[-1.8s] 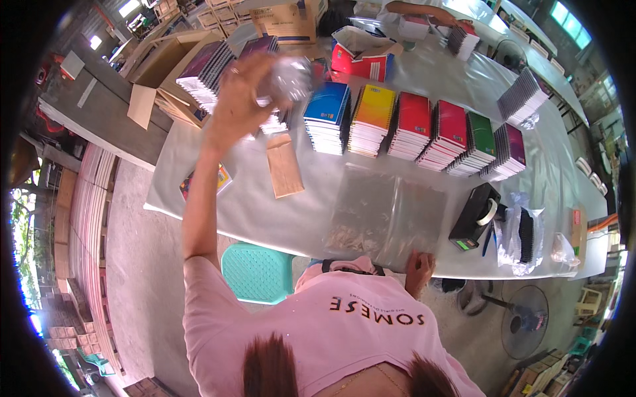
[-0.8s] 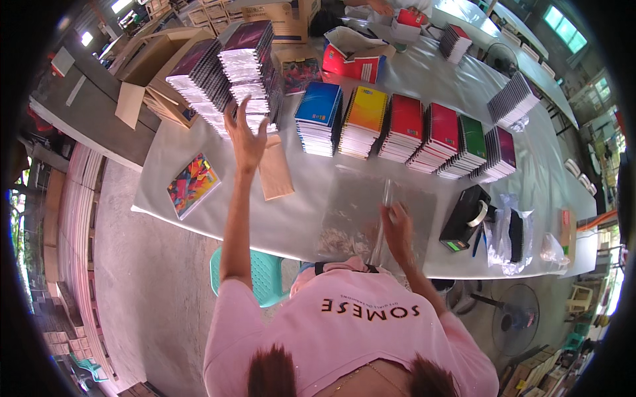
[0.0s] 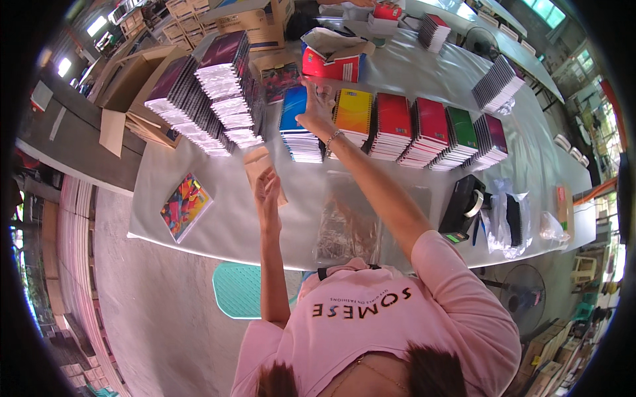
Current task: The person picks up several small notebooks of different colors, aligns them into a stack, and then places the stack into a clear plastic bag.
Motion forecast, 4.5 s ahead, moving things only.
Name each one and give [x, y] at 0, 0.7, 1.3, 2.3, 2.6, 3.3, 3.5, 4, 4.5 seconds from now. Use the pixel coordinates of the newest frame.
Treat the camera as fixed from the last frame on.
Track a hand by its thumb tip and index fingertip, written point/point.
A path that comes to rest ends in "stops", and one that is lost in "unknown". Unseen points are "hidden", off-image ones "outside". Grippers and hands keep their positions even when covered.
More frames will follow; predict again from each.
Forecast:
stack of spiral notebooks with blue cover: [298, 108] [293, 176] [315, 179] [350, 185] [364, 190] [394, 207] [399, 208] [413, 202] [412, 196]
yellow spiral notebook: [353, 111] [356, 108] [355, 110] [357, 189] [383, 185] [417, 208] [423, 214] [438, 196] [434, 184]
red spiral notebook: [394, 115] [394, 115] [394, 115] [362, 162] [364, 190] [395, 214] [404, 220] hidden hidden
pink spiral notebook: [430, 120] [430, 120] [430, 120] [430, 120] [433, 120] [400, 186] [419, 199] [416, 201] [415, 193]
left hand: [275, 178]/[269, 167] [286, 175]/[287, 167] [305, 177]/[312, 175] [335, 170]/[351, 167] [358, 181]/[363, 179] [361, 182]/[386, 180] [366, 183]/[398, 185] [413, 198]/[413, 196] [394, 175]/[408, 177]
right hand: [300, 113]/[303, 82] [345, 132]/[345, 110] [351, 129]/[341, 109] [383, 186]/[367, 175] [426, 137]/[426, 118] [419, 191]/[409, 185] [431, 180]/[428, 177] [456, 131]/[466, 121] [463, 131]/[473, 102]

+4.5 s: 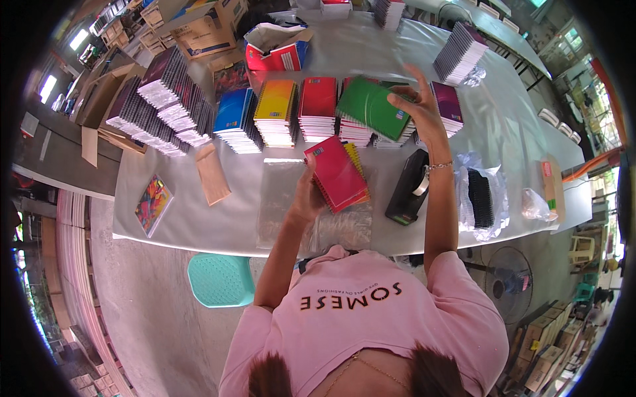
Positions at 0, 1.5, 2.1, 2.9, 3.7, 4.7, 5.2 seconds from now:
stack of spiral notebooks with blue cover: [338, 176] [339, 194] [325, 191] [310, 218] [319, 212] [319, 214] [317, 220]
yellow spiral notebook: [354, 161] [370, 188] [344, 174] hidden hidden hidden hidden
red spiral notebook: hidden [361, 204] [348, 193] hidden hidden hidden hidden
pink spiral notebook: [336, 173] [334, 188] [320, 190] hidden hidden hidden hidden
green spiral notebook: [375, 107] [341, 230] [339, 218] hidden hidden hidden hidden
purple spiral notebook: [447, 102] [439, 101] [436, 94] [309, 199] hidden hidden hidden
left hand: [310, 156]/[337, 157] [323, 183]/[336, 182] [315, 184]/[324, 183] [285, 199]/[302, 203] [309, 230]/[301, 192] [304, 231]/[296, 194] [305, 237]/[299, 201]
right hand: [388, 99]/[403, 67] [435, 90]/[438, 86] [440, 97]/[448, 93] [307, 236]/[322, 200] [324, 234]/[338, 200] [327, 234]/[337, 203] [299, 216]/[301, 175]

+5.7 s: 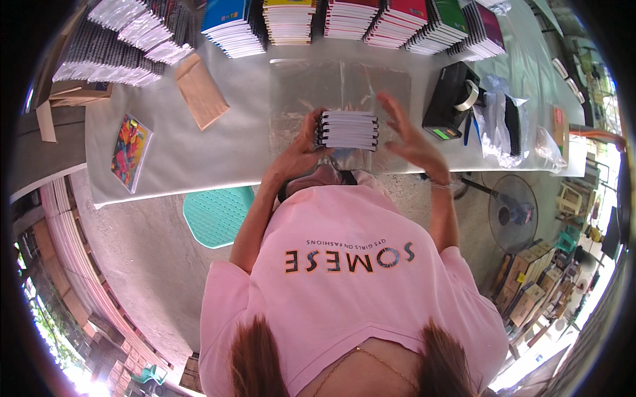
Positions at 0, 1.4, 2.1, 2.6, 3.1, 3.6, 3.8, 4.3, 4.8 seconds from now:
stack of spiral notebooks with blue cover: [349, 130] [348, 118] [384, 145] [372, 131] [347, 113] stops
left hand: [331, 151]/[324, 109] [337, 118]/[322, 104] [374, 169]/[364, 136] [365, 161]/[346, 120] [335, 112]/[322, 106] [333, 115]/[317, 98] [331, 121]/[317, 98] [332, 111]/[314, 87] [295, 127]/[276, 108]
right hand: [381, 141]/[381, 96] [363, 127]/[357, 114] [396, 138]/[364, 117] [381, 143]/[370, 123] [364, 121]/[358, 111] [356, 120]/[356, 113] [353, 120]/[358, 111] [366, 119]/[369, 103] [382, 143]/[398, 127]

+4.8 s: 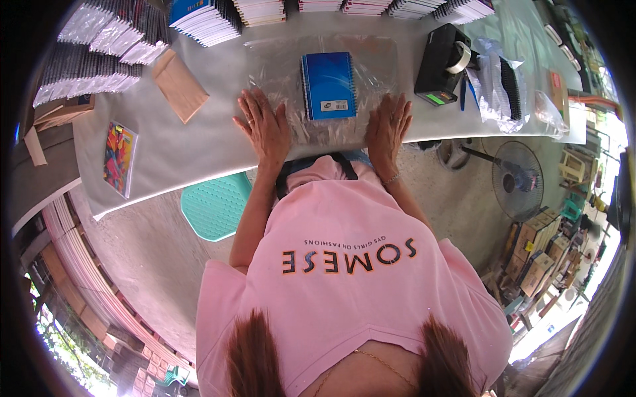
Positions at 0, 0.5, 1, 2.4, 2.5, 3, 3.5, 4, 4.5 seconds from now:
left hand: [281, 107]/[259, 90] [275, 127]/[264, 117] [272, 88]/[274, 83] [287, 86]/[283, 85] [286, 88]/[282, 86] [282, 88]/[280, 85] [277, 82]/[280, 81] [293, 73]/[290, 74] [305, 70]/[301, 73]
right hand: [374, 114]/[389, 97] [380, 124]/[391, 109] [374, 97]/[400, 74] [394, 88]/[394, 89] [394, 92]/[395, 90] [383, 109]/[386, 95] [382, 90]/[382, 82] [372, 81]/[368, 83] [361, 77]/[361, 81]

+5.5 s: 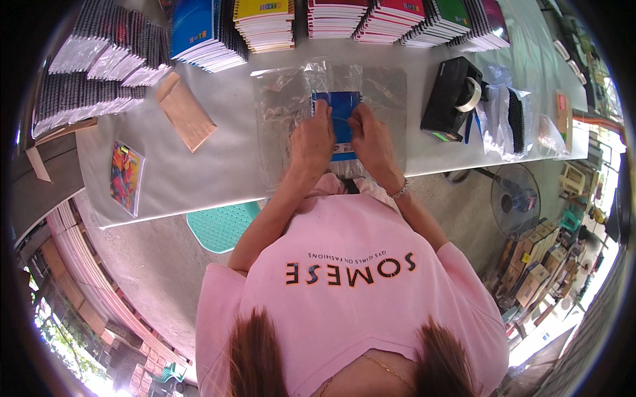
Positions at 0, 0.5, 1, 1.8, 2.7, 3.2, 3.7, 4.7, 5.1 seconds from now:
left hand: [330, 111]/[322, 113] [324, 122]/[325, 117] [320, 143]/[326, 107] [345, 148]/[343, 103] [325, 167]/[333, 134] [340, 150]/[339, 101] [347, 151]/[341, 101] [327, 131]/[325, 109] unknown
right hand: [353, 123]/[356, 117] [346, 122]/[351, 118] [346, 118]/[351, 114] [347, 121]/[352, 118] [341, 116]/[348, 110] [343, 118]/[348, 116] [347, 116]/[347, 110] [371, 115]/[388, 94] [458, 117]/[454, 118]

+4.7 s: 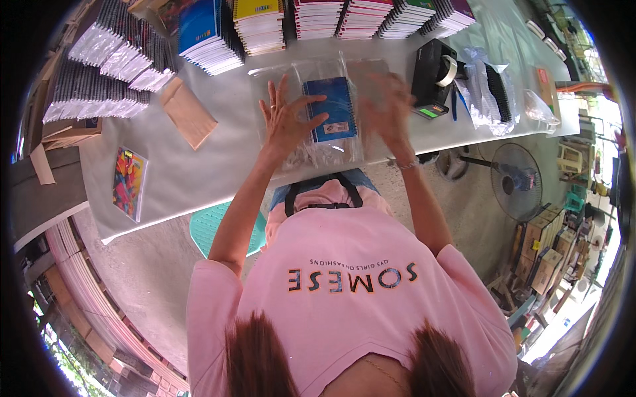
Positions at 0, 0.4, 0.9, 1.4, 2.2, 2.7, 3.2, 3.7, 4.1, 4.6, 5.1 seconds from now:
stack of spiral notebooks with blue cover: [330, 109] [330, 109] [330, 109] [330, 109] [333, 111] [326, 102] [327, 96] [324, 96] [325, 99] [329, 104] [329, 104]
piece of clear tape: hidden [444, 99] [432, 122] [330, 100] hidden hidden hidden hidden hidden hidden hidden
right hand: [363, 100]/[375, 78] [444, 97]/[441, 100] [437, 119]/[433, 121] [330, 103]/[335, 102] [343, 92]/[351, 81] [337, 121]/[352, 75] [337, 114]/[348, 70] [347, 27]/outside [301, 61]/[297, 34] [344, 53]/[328, 35] [373, 100]/[371, 70]

